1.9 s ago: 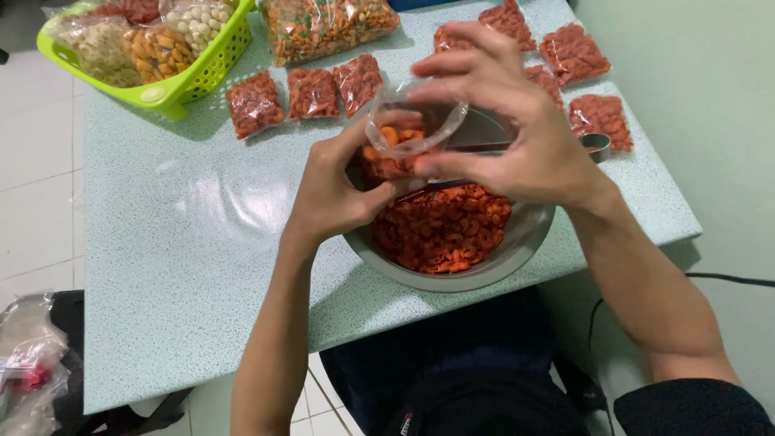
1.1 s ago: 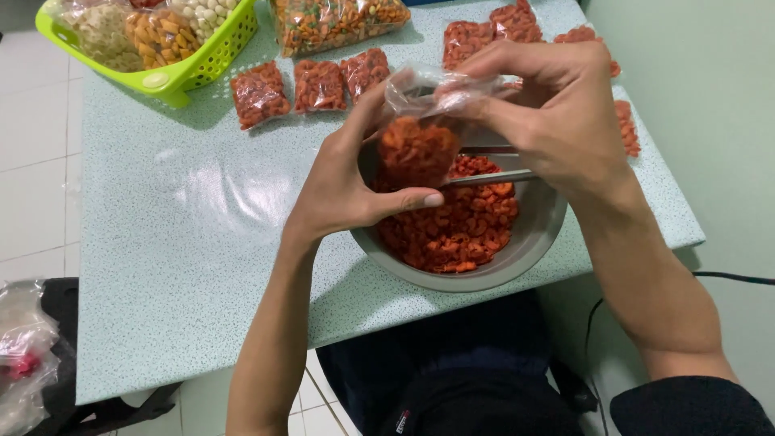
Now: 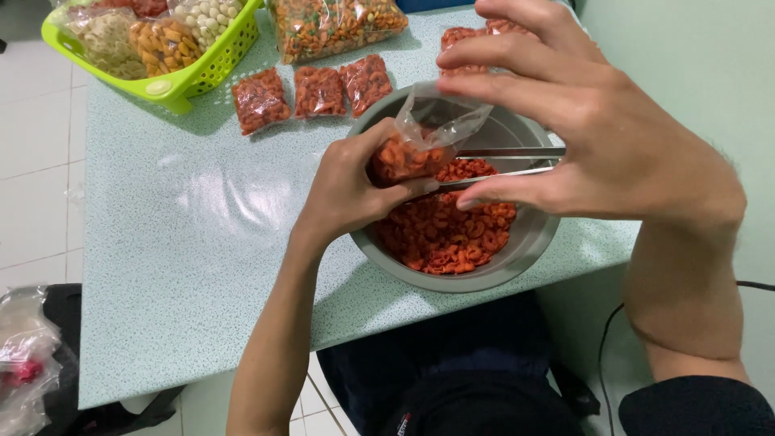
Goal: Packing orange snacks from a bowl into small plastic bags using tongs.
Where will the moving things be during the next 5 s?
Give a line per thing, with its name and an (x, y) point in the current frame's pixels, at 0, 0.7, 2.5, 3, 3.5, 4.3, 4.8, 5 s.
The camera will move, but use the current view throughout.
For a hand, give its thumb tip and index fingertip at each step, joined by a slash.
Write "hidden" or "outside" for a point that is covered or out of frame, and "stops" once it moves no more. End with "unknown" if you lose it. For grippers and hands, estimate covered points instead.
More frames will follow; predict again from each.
small clear bag of orange snacks: (418, 148) (388, 123) (404, 137) (411, 134) (381, 116) (394, 123) stops
metal tongs: (509, 163) (498, 169) hidden (603, 30) (545, 137) (478, 150) (503, 153) (540, 137)
left hand: (436, 185)/(421, 149) (422, 167)/(399, 134) (423, 169)/(399, 123) (425, 169)/(404, 120) (416, 150)/(391, 114) (422, 153)/(389, 131) (420, 154)/(393, 121) (420, 155)/(391, 118)
right hand: (461, 195)/(437, 79) (478, 205)/(463, 131) unknown

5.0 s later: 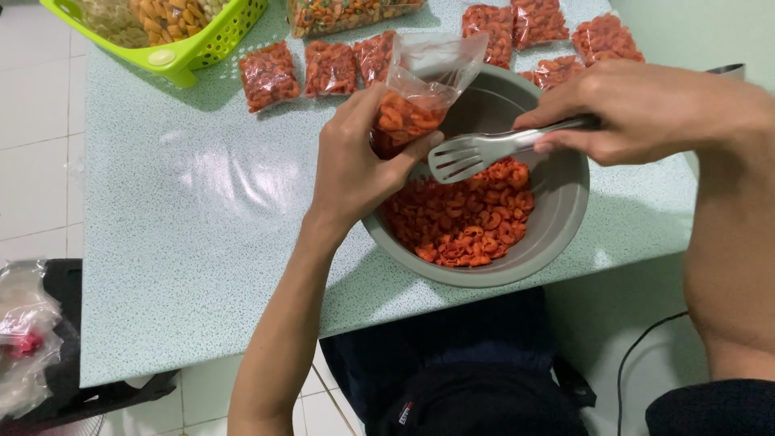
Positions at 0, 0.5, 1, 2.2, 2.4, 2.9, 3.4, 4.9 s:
small clear bag of orange snacks: (415, 103) (430, 119) (432, 130) (397, 102) (397, 102) (400, 101) (402, 102) (412, 116)
metal tongs: (569, 125) (682, 31) (631, 45) (533, 135) (505, 139) (492, 155) (513, 142) (677, 21)
left hand: (442, 140)/(413, 98) (444, 162)/(422, 110) (447, 175)/(427, 115) (431, 139)/(408, 104) (432, 136)/(407, 100) (433, 136)/(403, 110) (433, 137)/(407, 109) (436, 155)/(416, 103)
right hand: (538, 151)/(516, 134) (703, 53)/(658, 24) (639, 61)/(601, 21) (515, 167)/(482, 123) (486, 168)/(457, 126) (470, 180)/(440, 166) (496, 163)/(466, 147) (666, 67)/outside

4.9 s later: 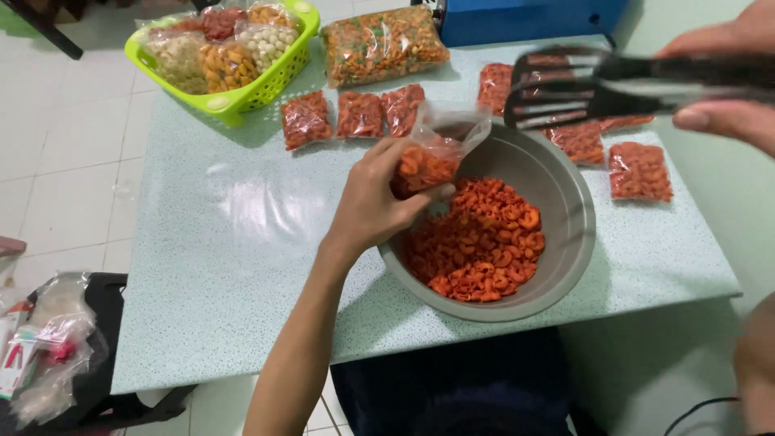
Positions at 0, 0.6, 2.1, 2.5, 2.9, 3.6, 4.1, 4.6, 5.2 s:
small clear bag of orange snacks: (432, 157) (398, 136) (477, 145) (475, 138) (477, 140) (490, 134) (476, 129) (425, 102) (452, 133)
metal tongs: (672, 85) (527, 200) (536, 197) stops
left hand: (452, 192)/(436, 147) (429, 166)/(396, 111) (488, 177)/(481, 138) (476, 169)/(470, 134) (478, 176)/(472, 142) (483, 190)/(483, 132) (462, 170)/(465, 119) (444, 142)/(433, 119) (454, 166)/(437, 106)
right hand: (661, 125)/(644, 63) (497, 235)/(468, 176) (491, 146)/(477, 78) (511, 120)/(502, 40) (548, 88)/(573, 45) (498, 81)/outside (492, 53)/(511, 47) (502, 81)/(510, 33) (450, 208)/(409, 96)

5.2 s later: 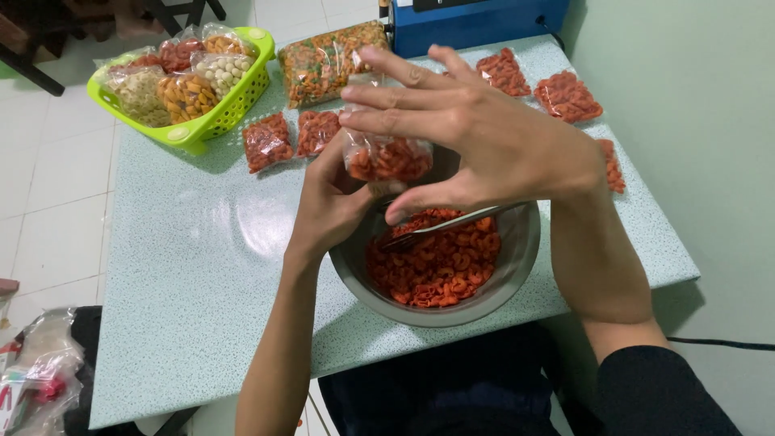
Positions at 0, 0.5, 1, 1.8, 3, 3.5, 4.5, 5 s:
small clear bag of orange snacks: (387, 151) (364, 146) (603, 16) (421, 96) (407, 101) stops
empty clear plastic bag: hidden hidden hidden hidden (332, 174) (319, 174) (338, 108) (366, 93)
left hand: (400, 181)/(381, 123) (366, 203)/(299, 82) (304, 126)/(300, 125) (333, 142)/(323, 137) (359, 181)/(357, 172) (344, 174)/(346, 168) (274, 133)/(261, 118) (279, 129)/(247, 109)
right hand: (394, 222)/(339, 120) (379, 171)/(350, 126) (583, 25)/(585, 11) (410, 77)/(429, 67) (433, 100)/(435, 93) (408, 194)/(356, 133) (401, 79)/(395, 83) (410, 35)/(421, 39)

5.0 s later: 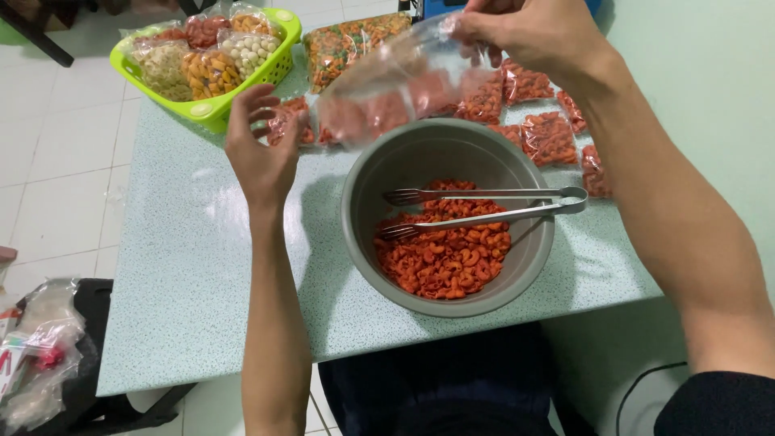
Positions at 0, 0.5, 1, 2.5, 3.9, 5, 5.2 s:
empty clear plastic bag: (400, 82) (398, 72) outside (521, 43) (472, 16) (451, 143) (455, 127)
left hand: (309, 112)/(280, 90) (376, 68)/(382, 68) (407, 188)/(406, 152) (372, 153)/(363, 146) (477, 49)/(441, 54) (476, 108)/(480, 57) (471, 75)/(475, 46)
right hand: (449, 27)/(460, 32) (397, 95)/(428, 77) outside outside/(578, 17) (492, 58)/outside (505, 122)/(484, 92) (495, 158)/(476, 91)

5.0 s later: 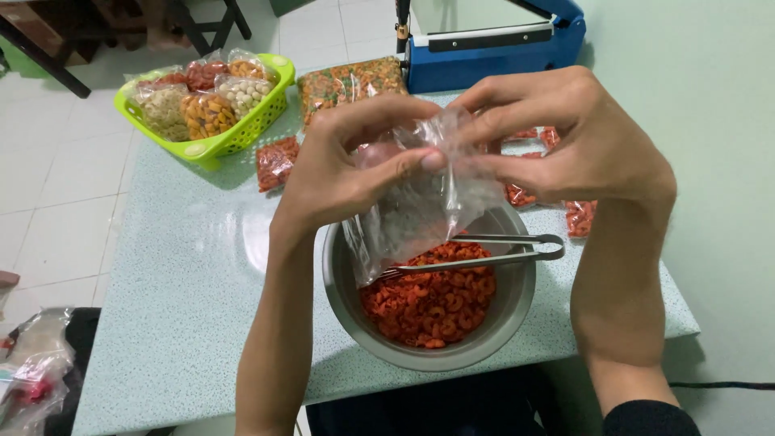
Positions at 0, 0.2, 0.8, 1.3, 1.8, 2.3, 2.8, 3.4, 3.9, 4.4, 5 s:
metal tongs: (470, 251) (470, 251) (470, 251) (470, 251) (470, 251) (470, 251) (503, 222) (494, 221) (540, 211) (610, 130) (554, 147)
empty clear plastic bag: (418, 194) (421, 179) (433, 177) (426, 195) (414, 206) (349, 153) (352, 174) (375, 183) (385, 184) (405, 190) (417, 197)
left hand: (438, 164)/(442, 115) (430, 135)/(437, 105) (410, 156)/(415, 116) (423, 218)/(433, 177) (432, 213)/(445, 180) (371, 174)/(373, 130) (371, 176)/(358, 141) (386, 182)/(373, 144) (399, 186)/(384, 149) (411, 203)/(406, 164) (426, 218)/(421, 180)
right hand: (470, 174)/(448, 146) (463, 208)/(442, 145) (474, 204)/(431, 110) (472, 168)/(411, 153) (457, 218)/(408, 156) (468, 212)/(448, 162) (512, 258)/(487, 204) (471, 248)/(456, 213) (517, 233)/(506, 211) (631, 140)/(602, 104) (545, 169)/(530, 134)

